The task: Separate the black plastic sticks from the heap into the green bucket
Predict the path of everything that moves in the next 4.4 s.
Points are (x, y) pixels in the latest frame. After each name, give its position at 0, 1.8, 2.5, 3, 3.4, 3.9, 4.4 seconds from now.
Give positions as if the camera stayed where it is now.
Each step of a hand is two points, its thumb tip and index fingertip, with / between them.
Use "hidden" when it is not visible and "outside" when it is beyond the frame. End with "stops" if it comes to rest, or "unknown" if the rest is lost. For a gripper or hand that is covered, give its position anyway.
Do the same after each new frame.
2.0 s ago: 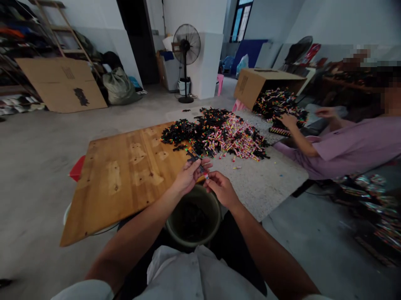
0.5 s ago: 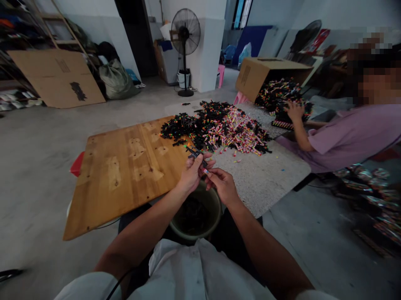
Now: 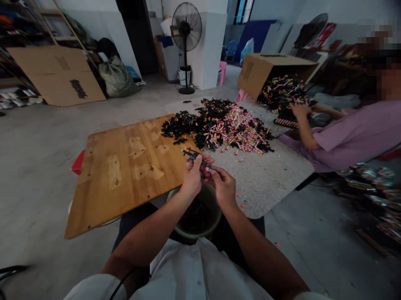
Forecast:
bunch of black plastic sticks: hidden (181, 147) (185, 160) (186, 159) (187, 160) (188, 164) hidden
pink patterned tube: hidden (227, 173) (199, 173) (200, 175) (201, 176) (199, 180) (206, 210)
left hand: (201, 154)/(204, 158) (188, 148)/(186, 147) (189, 157)/(187, 154) (190, 157)/(190, 155) (192, 156)/(191, 155) (193, 159)/(194, 160) (198, 147)/(197, 144)
right hand: (210, 170)/(208, 167) (224, 172)/(228, 172) (198, 175)/(196, 171) (200, 175)/(196, 175) (201, 175)/(198, 176) (199, 181)/(197, 183) (209, 205)/(211, 208)

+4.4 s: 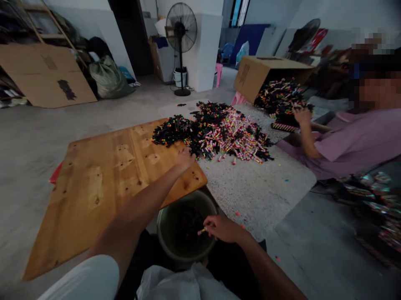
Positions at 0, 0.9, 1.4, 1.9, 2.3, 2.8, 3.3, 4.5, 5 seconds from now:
bunch of black plastic sticks: hidden (191, 152) (195, 160) (195, 161) (196, 162) (195, 162) (190, 166) hidden hidden
pink patterned tube: hidden (218, 163) (203, 180) (205, 182) (206, 184) (205, 184) hidden hidden hidden
left hand: (194, 155)/(193, 153) (198, 151)/(198, 155) (196, 159)/(202, 156) (198, 162)/(203, 158) (198, 162)/(202, 159) (196, 163)/(201, 160) (194, 164)/(199, 168) (192, 218)/(194, 210) (197, 147)/(192, 144)
right hand: (206, 225)/(207, 228) (216, 165)/(215, 165) (202, 182)/(201, 181) unknown

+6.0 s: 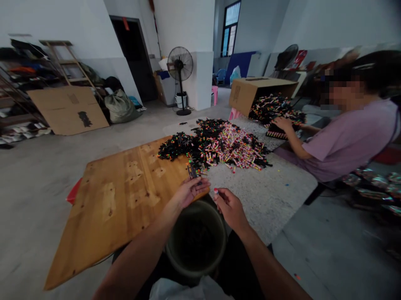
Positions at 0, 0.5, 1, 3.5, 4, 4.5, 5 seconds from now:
bunch of black plastic sticks: hidden hidden hidden hidden (189, 192) (195, 198) (197, 200)
pink patterned tube: hidden hidden hidden hidden (212, 183) (206, 190) (208, 193)
left hand: (200, 180)/(202, 180) (204, 183)/(208, 183) (207, 184)/(210, 186) unknown
right hand: (215, 195)/(214, 194) (208, 193)/(205, 191) (210, 193)/(208, 196) (232, 170)/(235, 170) (213, 183)/(215, 185) (207, 192)/(204, 190) (206, 196)/(204, 192)

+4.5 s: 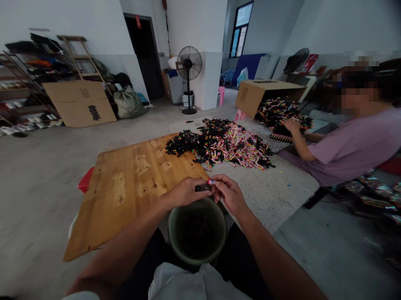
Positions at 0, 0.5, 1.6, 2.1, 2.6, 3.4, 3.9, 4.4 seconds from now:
bunch of black plastic sticks: (202, 187) (204, 190) (203, 204) hidden hidden hidden hidden hidden
pink patterned tube: (213, 182) (214, 184) (212, 206) hidden hidden hidden hidden hidden
left hand: (211, 193)/(210, 194) (212, 195)/(212, 194) (212, 209)/(210, 212) (205, 166)/(204, 166) unknown
right hand: (214, 182)/(211, 181) (213, 187)/(210, 184) (212, 203)/(210, 204) (211, 217)/(208, 216) (233, 166)/(233, 166) (210, 184)/(212, 185) (213, 184)/(214, 183) (216, 183)/(217, 185)

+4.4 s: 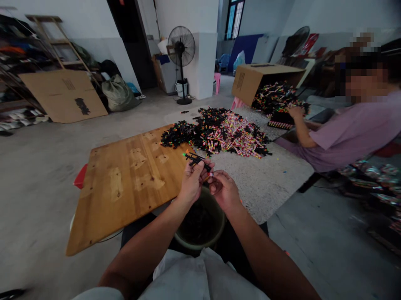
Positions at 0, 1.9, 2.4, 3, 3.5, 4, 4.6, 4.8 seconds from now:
pink patterned tube: hidden (211, 166) (230, 183) (209, 173) (203, 180) stops
right hand: (214, 174)/(215, 175) (210, 166)/(210, 168) (229, 183)/(229, 186) (206, 173)/(207, 174) (202, 181)/(202, 180) (200, 180)/(202, 180) (203, 180)/(204, 179) (206, 177)/(207, 180)

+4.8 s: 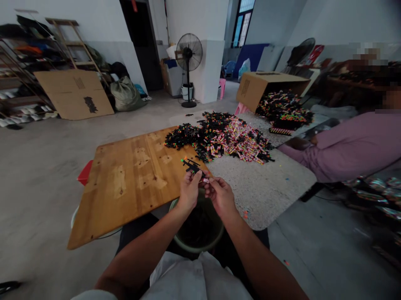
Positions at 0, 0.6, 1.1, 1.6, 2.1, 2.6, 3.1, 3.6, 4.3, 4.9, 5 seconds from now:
bunch of black plastic sticks: hidden hidden hidden hidden (201, 156) (195, 169) (196, 170) (197, 171) (194, 168) stops
pink patterned tube: hidden hidden hidden hidden (220, 162) (214, 180) (203, 180) (205, 176) (211, 181) (209, 183) (208, 184)
left hand: (203, 170)/(202, 173) (202, 169)/(202, 172) (198, 174)/(199, 177) (196, 203)/(198, 202) (208, 164)/(207, 161) (196, 170)/(197, 169) unknown
right hand: (209, 179)/(210, 182) (209, 178)/(209, 180) (206, 179)/(206, 182) (217, 157)/(215, 154) (220, 164)/(220, 163) (213, 182)/(213, 182) (202, 182)/(202, 180) (204, 178)/(204, 174) (209, 181)/(212, 181) (206, 183)/(209, 183) (205, 184)/(208, 183)

